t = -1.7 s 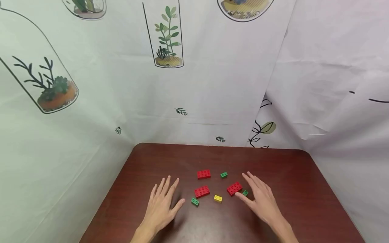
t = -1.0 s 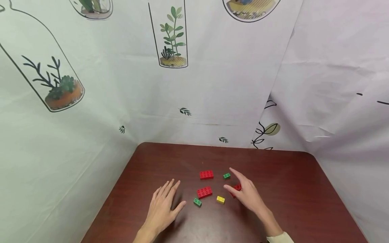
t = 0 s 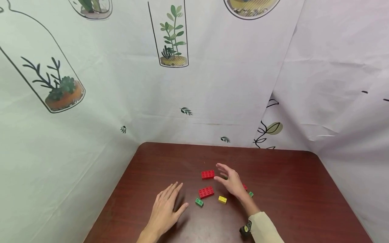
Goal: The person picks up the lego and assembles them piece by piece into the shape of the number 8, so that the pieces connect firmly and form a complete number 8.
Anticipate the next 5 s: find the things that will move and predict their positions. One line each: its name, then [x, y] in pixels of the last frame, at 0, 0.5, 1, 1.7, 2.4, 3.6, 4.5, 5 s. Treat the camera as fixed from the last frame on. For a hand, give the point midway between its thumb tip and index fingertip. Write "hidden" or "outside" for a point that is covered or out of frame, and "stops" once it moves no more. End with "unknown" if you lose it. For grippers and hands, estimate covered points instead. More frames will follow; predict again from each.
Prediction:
red lego brick: [208, 175] [208, 175] [208, 175] [209, 174] [209, 174] [214, 171] [225, 186] [228, 201]
left hand: [182, 197] [185, 198] [191, 201] [194, 204] [196, 204] stops
right hand: [213, 173] [210, 173] [210, 174] [210, 175] [210, 174] [215, 174] [228, 190] [230, 205]

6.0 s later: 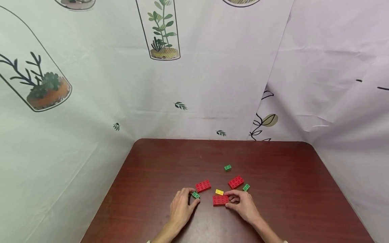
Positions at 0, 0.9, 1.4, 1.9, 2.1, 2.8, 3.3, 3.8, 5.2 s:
small green lego brick: [196, 195] [195, 194] [196, 192] [201, 190] [204, 190] [210, 192] [213, 194] stops
left hand: [194, 199] [193, 198] [194, 195] [199, 192] [202, 193] [207, 195] [211, 197] stops

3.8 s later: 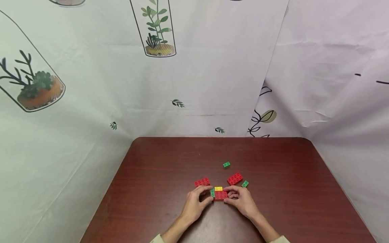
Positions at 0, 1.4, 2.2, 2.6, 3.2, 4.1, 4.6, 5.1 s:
right hand: [222, 198] [221, 198] [222, 198] [221, 199] [221, 199] [222, 195] [222, 190] [218, 188]

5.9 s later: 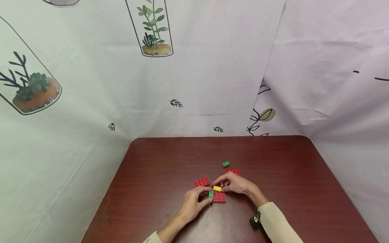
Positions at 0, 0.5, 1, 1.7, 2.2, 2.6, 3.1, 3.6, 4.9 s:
small yellow lego brick: [217, 188] [217, 189] [217, 188] [221, 187] [224, 191] [224, 194] stops
right hand: [215, 191] [215, 192] [215, 190] [219, 190] [221, 194] [221, 198] stops

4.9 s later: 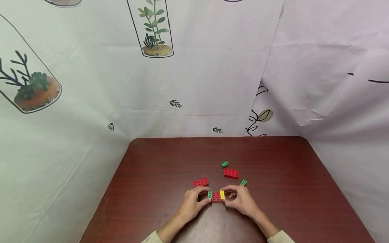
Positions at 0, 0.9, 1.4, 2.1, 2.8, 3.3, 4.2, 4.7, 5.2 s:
right hand: [220, 200] [219, 199] [229, 184] [236, 173] [236, 174] [236, 176] [238, 174] [237, 174] [230, 179]

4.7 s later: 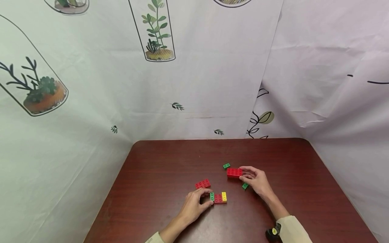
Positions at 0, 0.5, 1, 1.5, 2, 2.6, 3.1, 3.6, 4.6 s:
red lego brick: [235, 173] [228, 177] [222, 188] [219, 192] stops
right hand: [238, 175] [232, 180] [225, 190] [223, 194] [222, 195] stops

